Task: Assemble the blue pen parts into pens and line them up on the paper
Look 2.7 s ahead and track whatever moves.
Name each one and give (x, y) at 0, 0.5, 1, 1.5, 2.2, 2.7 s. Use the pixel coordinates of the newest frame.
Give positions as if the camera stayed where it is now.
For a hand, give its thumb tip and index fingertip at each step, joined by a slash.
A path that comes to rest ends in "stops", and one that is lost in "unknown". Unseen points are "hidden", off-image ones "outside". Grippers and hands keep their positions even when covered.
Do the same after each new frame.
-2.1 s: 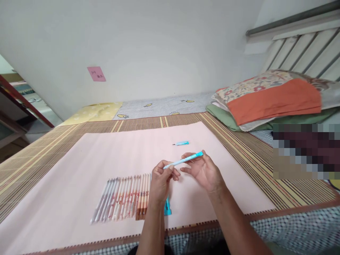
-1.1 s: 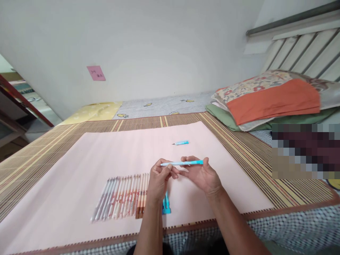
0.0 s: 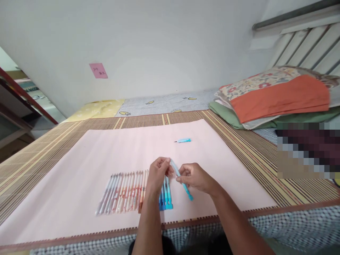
assembled light blue pen: (182, 180) (174, 188) (172, 189) stops
left hand: (171, 157)/(170, 162) (156, 155)/(157, 158) stops
right hand: (175, 179)/(180, 178) (170, 184)/(170, 169) (170, 187)/(168, 172) (182, 209)/(177, 202) (184, 210)/(175, 205) (186, 208)/(178, 205)

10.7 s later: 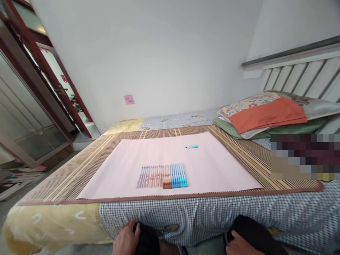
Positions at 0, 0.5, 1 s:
right hand: outside (229, 222)/(232, 222) (234, 211)/(246, 225)

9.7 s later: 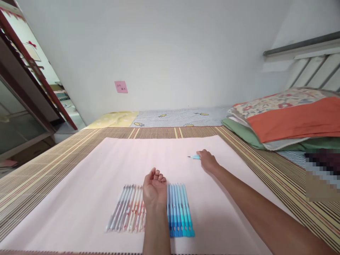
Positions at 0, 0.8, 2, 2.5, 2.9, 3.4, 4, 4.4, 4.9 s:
pale blue pen front barrel: (195, 157) (201, 167) (178, 169) (184, 170) (187, 171) (189, 171) (195, 172) (194, 170) (192, 171)
white pen refill: (194, 157) (200, 168) (200, 165) (208, 172) (212, 168) (215, 169) (213, 171) (206, 170) (198, 171)
turquoise pen rear barrel: (198, 158) (204, 169) (205, 173) stops
left hand: (153, 171)/(154, 170) (170, 170)/(171, 170) (171, 169)/(175, 173) (177, 171)/(179, 173) (180, 170)/(181, 172) (184, 170)/(183, 172) (190, 171)/(187, 170) (192, 172)/(188, 167) (192, 171)/(188, 172)
right hand: (202, 159)/(196, 158) (206, 168)/(203, 166) (206, 166)/(204, 167) (209, 173)/(209, 172) (215, 170)/(213, 169) (217, 170)/(215, 170) (218, 167)/(210, 169) (218, 164)/(208, 167) (205, 167)/(199, 173)

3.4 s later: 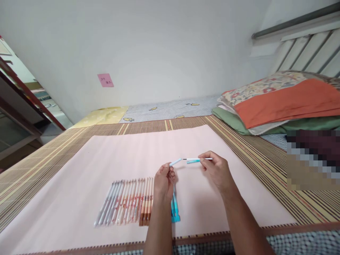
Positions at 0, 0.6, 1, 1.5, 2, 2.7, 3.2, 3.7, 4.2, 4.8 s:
pale blue pen front barrel: (175, 162) (179, 163) (178, 161) (176, 163) (168, 159) (173, 159) (170, 159) (173, 160) (175, 163) (178, 163)
white pen refill: (197, 159) (193, 160) (188, 160) (181, 162) (169, 155) (177, 156) (175, 156) (179, 158) (180, 162) (179, 158)
turquoise pen rear barrel: (193, 161) (193, 161) (193, 161) (193, 161) (193, 161) (192, 163) (191, 156) (198, 156) (195, 158) (200, 157)
left hand: (170, 162)/(170, 164) (175, 163)/(173, 161) (176, 163)/(173, 159) (176, 162)/(174, 163) (167, 164)/(167, 163) (167, 164)/(168, 164) (164, 164)/(165, 164) (167, 161)/(166, 165) (170, 160)/(168, 169) (180, 166)/(175, 162)
right hand: (200, 159)/(199, 159) (199, 156)/(194, 158) (200, 154)/(193, 157) (189, 157)/(185, 163) (202, 152)/(196, 151) (195, 165)/(193, 166) (194, 157)/(193, 156) (199, 155)/(198, 155) (194, 157)/(192, 156) (188, 157)/(190, 163)

